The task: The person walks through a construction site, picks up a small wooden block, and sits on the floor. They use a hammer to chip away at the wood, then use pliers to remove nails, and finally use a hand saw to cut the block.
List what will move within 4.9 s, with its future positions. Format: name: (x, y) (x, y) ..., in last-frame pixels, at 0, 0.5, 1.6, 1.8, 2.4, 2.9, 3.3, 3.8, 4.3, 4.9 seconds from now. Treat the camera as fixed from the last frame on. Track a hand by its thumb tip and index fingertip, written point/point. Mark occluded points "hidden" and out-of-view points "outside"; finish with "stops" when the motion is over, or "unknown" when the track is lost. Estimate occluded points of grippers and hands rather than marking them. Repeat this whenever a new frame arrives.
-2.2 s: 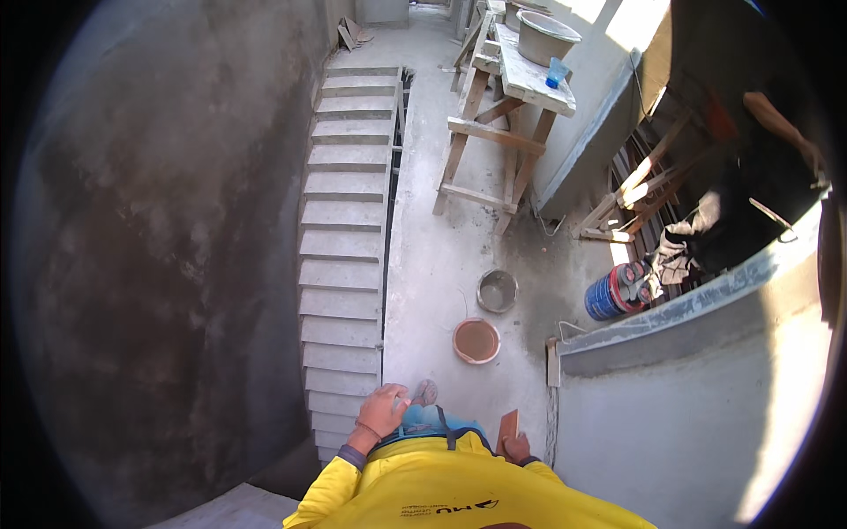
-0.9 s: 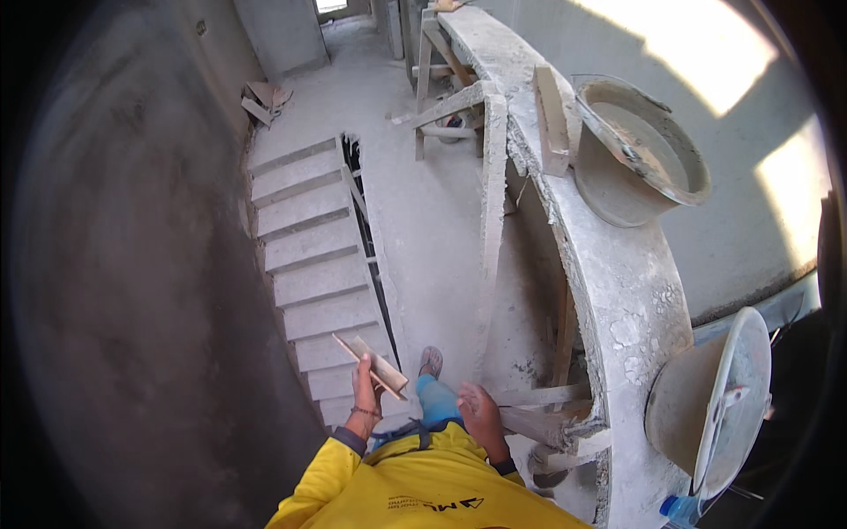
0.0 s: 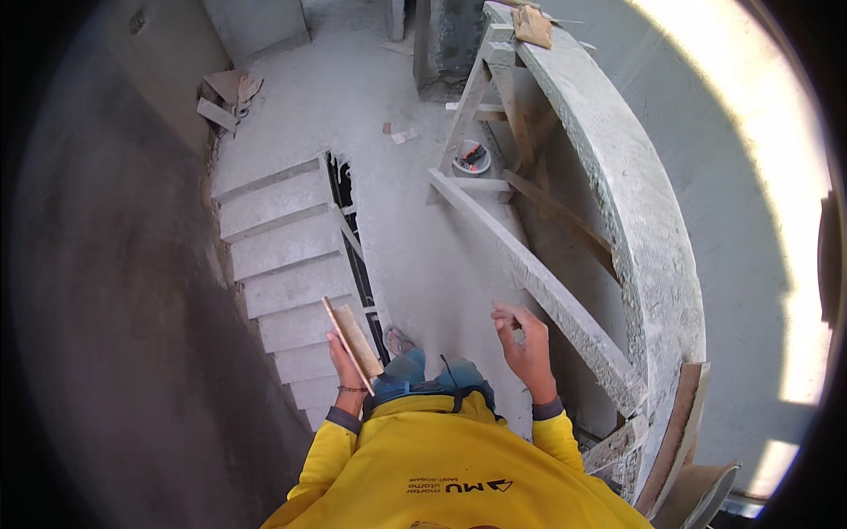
orange float with wooden handle: (352, 344) (312, 240) (421, 37) (431, 30) (498, 28) (489, 48) (497, 51) (452, 26) (443, 18) (439, 29)
worn grey plastering float: hidden (532, 13) (547, 35) (547, 29) (571, 24) (556, 45) (608, 14) (545, 27) (508, 21) (505, 23)
crumpled brown paper: (532, 26) (532, 26) (532, 26) (531, 25) (539, 9) (531, 26) (545, 26) stops
left hand: (328, 331)/(347, 325) (292, 228)/(305, 227) (440, 23)/(438, 31) (457, 20)/(464, 22) (525, 15)/(537, 15) (515, 38)/(524, 44) (521, 39)/(530, 42) (487, 18)/(486, 23) (480, 12)/(474, 16) (475, 24)/(472, 28)
right hand: (503, 319)/(502, 305) (527, 20)/(547, 7) (551, 41)/(561, 40) (551, 36)/(560, 28) (566, 32)/(578, 32) (560, 48)/(573, 44) (610, 12)/(606, 14) (551, 29)/(545, 23) (518, 31)/(514, 29) (513, 24)/(508, 26)

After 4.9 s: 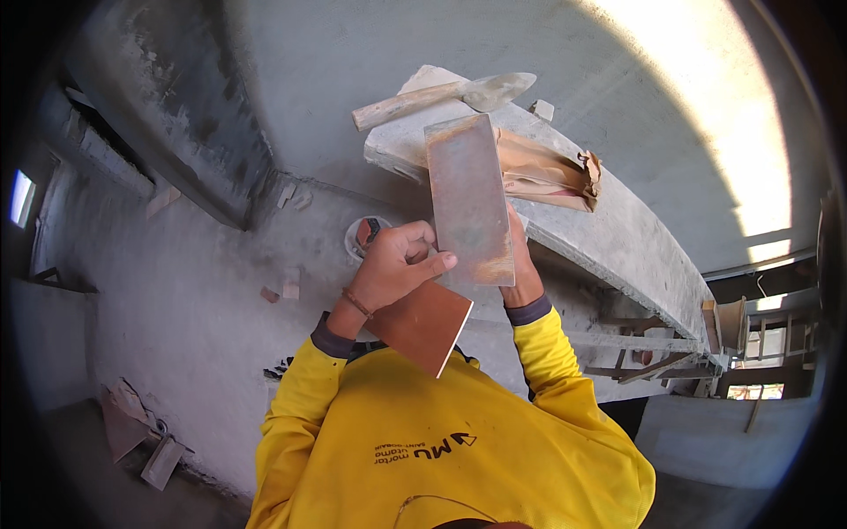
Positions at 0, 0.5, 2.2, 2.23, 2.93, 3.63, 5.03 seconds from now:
orange float with wooden handle: (417, 321) (431, 345) (215, 450) (210, 450) (108, 397) (79, 325) (150, 59)
worn grey plastering float: (470, 201) (459, 194) (450, 170) (450, 170) (450, 170) hidden hidden
left hand: (449, 258)/(434, 256) (456, 275)/(445, 265) (207, 445)/(203, 425) (202, 445)/(199, 425) (105, 387)/(109, 375) (75, 316)/(84, 308) (150, 49)/(163, 57)
right hand: (486, 195)/(464, 190) (473, 193)/(452, 187) (326, 320)/(328, 315) (318, 323)/(319, 318) (219, 341)/(229, 341) (192, 325)/(191, 320) (177, 151)/(178, 159)

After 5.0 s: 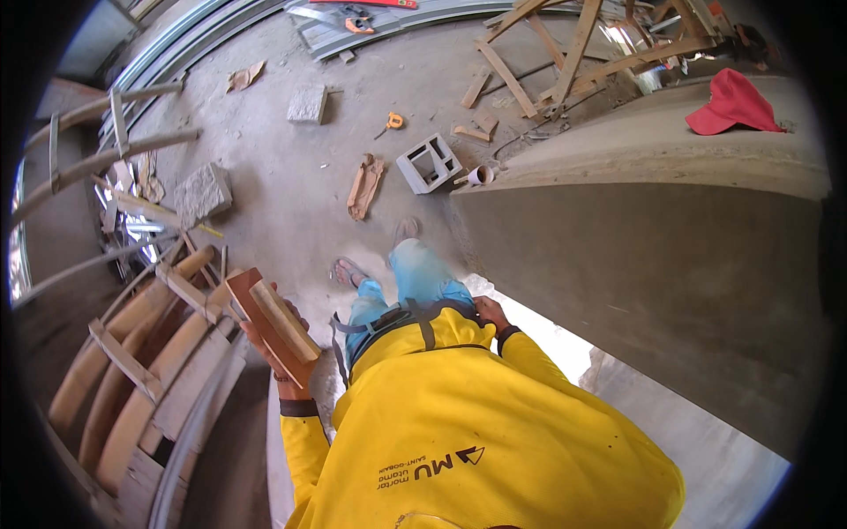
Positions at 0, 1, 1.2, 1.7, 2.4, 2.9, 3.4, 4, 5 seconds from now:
orange float with wooden handle: (274, 325) (317, 242) (313, 236) (303, 187) (364, 168) (368, 158) (338, 139) (279, 140) (434, 289)
tan float with thick wooden block handle: (471, 134) (471, 134) (471, 134) (459, 142) (445, 115) (401, 114) (389, 82) (396, 67) (497, 337)
left hand: (239, 321)/(273, 285) (316, 225)/(313, 232) (312, 224)/(314, 231) (308, 183)/(310, 194) (370, 155)/(366, 157) (379, 143)/(366, 135) (347, 106)/(343, 110) (328, 87)/(334, 103) (443, 261)/(490, 287)
right hand: (473, 299)/(469, 301) (453, 149)/(459, 146) (450, 150)/(459, 144) (453, 145)/(455, 139) (459, 121)/(444, 117) (416, 121)/(400, 121) (383, 94)/(402, 98) (425, 82)/(430, 90) (471, 341)/(483, 331)

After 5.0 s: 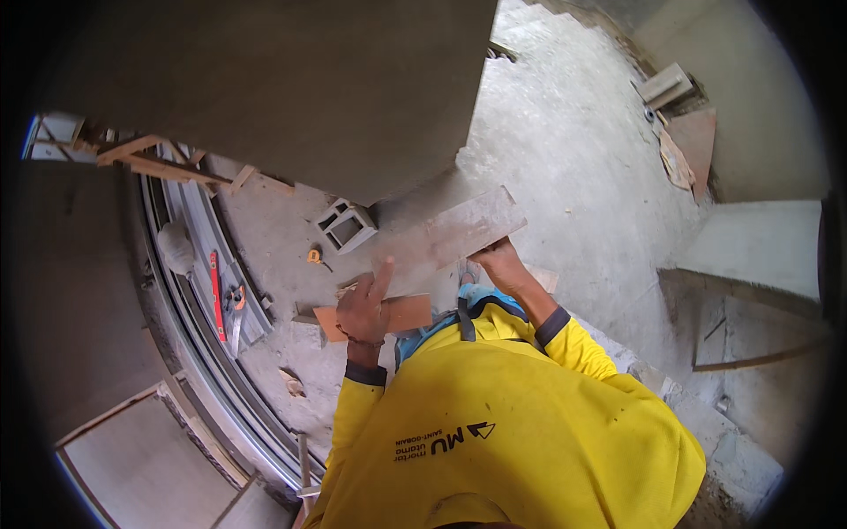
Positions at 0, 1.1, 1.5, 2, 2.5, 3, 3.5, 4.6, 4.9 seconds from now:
orange float with wooden handle: (392, 315) (516, 240) (587, 190) (595, 166) (610, 131) (585, 52) outside outside outside
tan float with thick wooden block handle: (453, 235) (613, 190) (641, 165) (644, 155) (637, 100) (604, 31) outside outside outside
left hand: (373, 299)/(389, 259) (555, 198)/(553, 203) (610, 163)/(603, 178) (614, 145)/(612, 159) (629, 118)/(624, 113) (595, 28)/(580, 33) outside outside outside
right hand: (467, 251)/(464, 227) (627, 195)/(616, 177) (645, 172)/(632, 158) (648, 157)/(630, 142) (642, 101)/(622, 97) (601, 30)/(591, 33) outside outside outside

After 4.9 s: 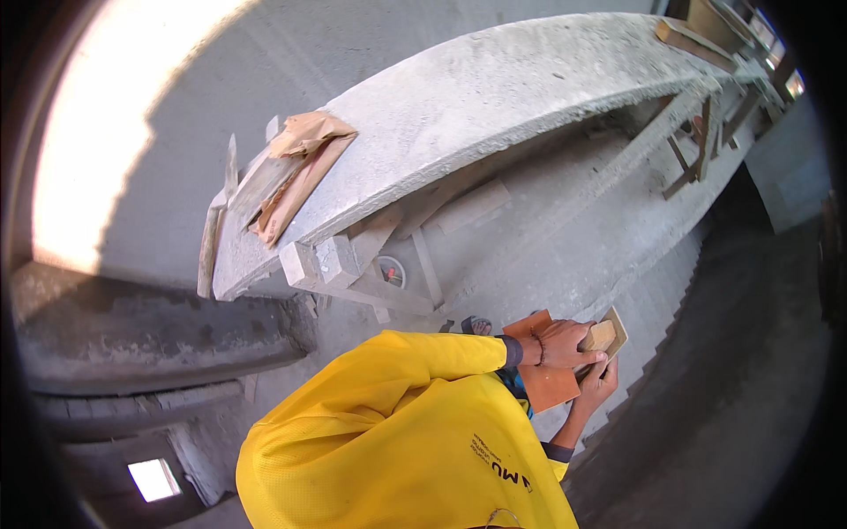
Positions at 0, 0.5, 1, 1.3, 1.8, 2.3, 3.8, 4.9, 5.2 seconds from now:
orange float with wooden handle: (543, 370) (511, 329) (347, 452) (325, 482) (281, 503) outside outside outside (288, 508)
tan float with thick wooden block handle: (603, 336) (503, 262) (306, 441) (287, 472) (263, 495) outside (352, 527) outside (309, 506)
long blade with wooden handle: hidden hidden hidden hidden hidden outside (375, 521) (320, 527) (342, 528)
left hand: (601, 358)/(590, 335) (518, 284)/(503, 276) (304, 438)/(308, 440) (302, 482)/(302, 486) (277, 513)/(281, 516) outside (347, 528)/(356, 525) outside/(337, 525) (303, 503)/(302, 496)
right hand: (604, 356)/(601, 351) (519, 280)/(525, 270) (306, 430)/(307, 427) (277, 468)/(280, 466) (253, 496)/(259, 500) outside (370, 517)/(370, 519) (306, 518)/(307, 520) (341, 520)/(341, 523)

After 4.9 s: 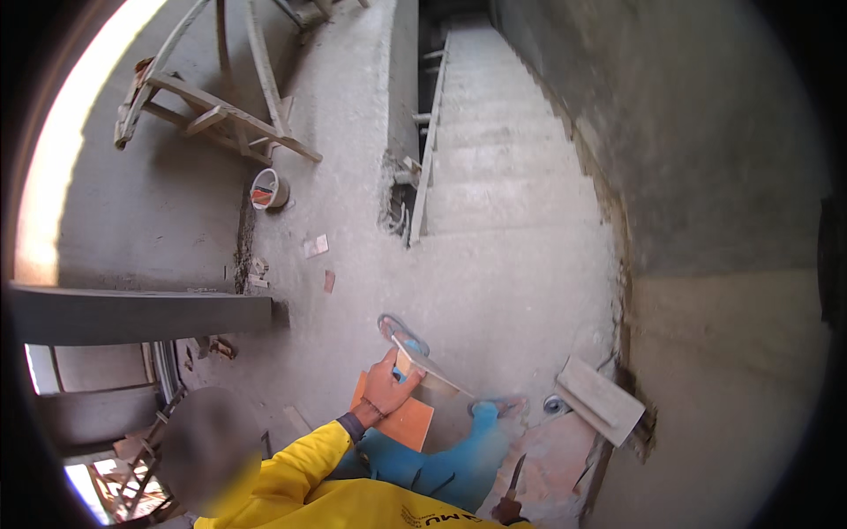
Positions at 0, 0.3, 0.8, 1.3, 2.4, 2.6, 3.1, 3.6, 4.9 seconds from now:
orange float with wooden handle: (400, 417) (259, 343) (213, 225) (247, 61) outside outside outside outside outside
tan float with thick wooden block handle: (423, 366) (266, 290) (215, 190) (258, 42) outside outside outside outside outside
long blade with wooden handle: (515, 479) (501, 420) (394, 122) outside outside outside outside outside outside
left hand: (420, 370)/(404, 356) (254, 289)/(251, 285) (201, 193)/(203, 195) (245, 45)/(247, 49) outside outside outside outside outside
right hand: (489, 492)/(496, 494) (491, 418)/(498, 423) (389, 195)/(397, 198) (320, 37)/(325, 39) outside outside outside outside outside

